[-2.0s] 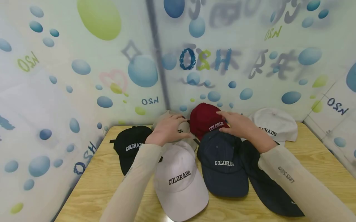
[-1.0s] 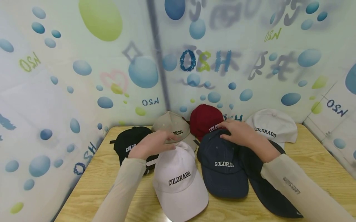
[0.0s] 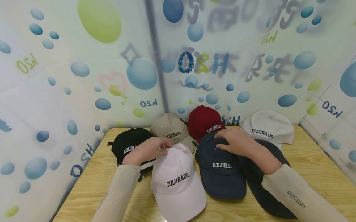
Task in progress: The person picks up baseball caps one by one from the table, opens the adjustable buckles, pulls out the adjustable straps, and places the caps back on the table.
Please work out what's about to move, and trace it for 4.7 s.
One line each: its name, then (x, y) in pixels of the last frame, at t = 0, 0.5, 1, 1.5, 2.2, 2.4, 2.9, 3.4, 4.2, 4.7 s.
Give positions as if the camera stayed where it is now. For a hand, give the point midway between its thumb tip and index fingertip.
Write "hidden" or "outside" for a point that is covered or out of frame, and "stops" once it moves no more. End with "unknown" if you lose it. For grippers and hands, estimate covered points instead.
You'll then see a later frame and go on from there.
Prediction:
pale pink baseball cap: (177, 181) (177, 181) (178, 181) (179, 178) (178, 169) (177, 168) (175, 173) (175, 172) (185, 172) (193, 166)
left hand: (166, 151) (165, 151) (167, 149) (171, 148) (175, 143) (174, 142) (175, 143) (178, 143) (181, 138) (178, 150)
right hand: (213, 143) (210, 148) (206, 153) (203, 158) (200, 162) (197, 164) (177, 176) (159, 178) (187, 174) (202, 167)

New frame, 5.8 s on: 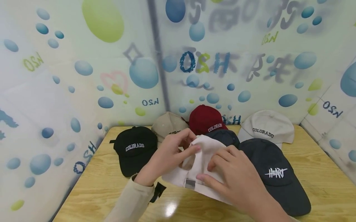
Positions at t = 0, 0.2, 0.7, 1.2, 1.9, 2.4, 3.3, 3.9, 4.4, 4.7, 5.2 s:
pale pink baseball cap: (200, 166) (201, 165) (200, 162) (207, 155) (208, 154) (209, 153) (199, 144) (199, 146) (200, 146) (201, 147) (206, 149)
left hand: (196, 147) (198, 147) (192, 145) (193, 155) (205, 158) (210, 154) (200, 138) (199, 139) (198, 140) (195, 141) (194, 142)
right hand: (200, 175) (197, 176) (201, 164) (208, 154) (214, 150) (216, 147) (206, 134) (204, 139) (203, 140) (204, 141) (202, 143)

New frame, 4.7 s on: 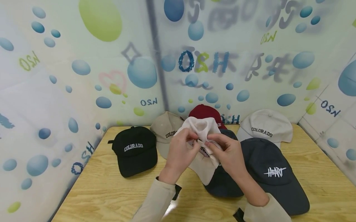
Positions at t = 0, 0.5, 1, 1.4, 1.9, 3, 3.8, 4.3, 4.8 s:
left hand: (194, 140) (194, 142) (195, 144) (197, 144) (194, 138) (195, 143) (194, 146) stops

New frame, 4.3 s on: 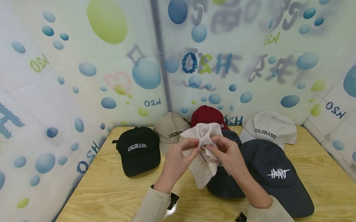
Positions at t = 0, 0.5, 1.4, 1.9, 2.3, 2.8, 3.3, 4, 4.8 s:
left hand: (197, 146) (196, 148) (194, 146) (195, 147) (194, 147) (189, 145) (187, 144) (183, 143) (175, 140)

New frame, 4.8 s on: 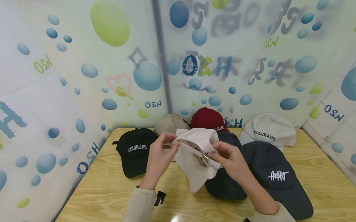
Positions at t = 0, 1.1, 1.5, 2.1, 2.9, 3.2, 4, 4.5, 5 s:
pale pink baseball cap: (197, 157) (198, 157) (198, 156) (198, 157) (191, 167) (190, 167) (180, 185) (183, 189) (185, 193)
left hand: (176, 141) (193, 152) (192, 156) (170, 143) (184, 146) (182, 150) (179, 162) (174, 172) (171, 180)
right hand: (205, 153) (203, 152) (203, 153) (208, 156) (199, 178) (199, 180) (200, 178) (203, 171) (205, 168)

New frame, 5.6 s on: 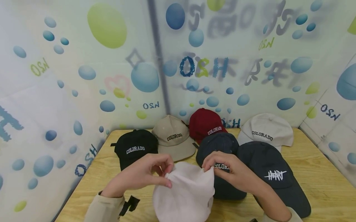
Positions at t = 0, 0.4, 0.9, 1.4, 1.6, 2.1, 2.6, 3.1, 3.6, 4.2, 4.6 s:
pale pink baseball cap: (184, 193) (185, 193) (185, 191) (173, 171) (171, 166) (171, 165) (161, 161) (127, 153) (105, 137) (103, 134) (100, 151)
left hand: (167, 179) (167, 176) (166, 169) (154, 149) (151, 144) (155, 142) (142, 138) (111, 132) (87, 119) (88, 117) (83, 137)
right hand: (204, 170) (206, 169) (205, 165) (207, 159) (210, 156) (215, 150) (217, 149) (217, 149) (210, 150) (208, 151) (206, 152)

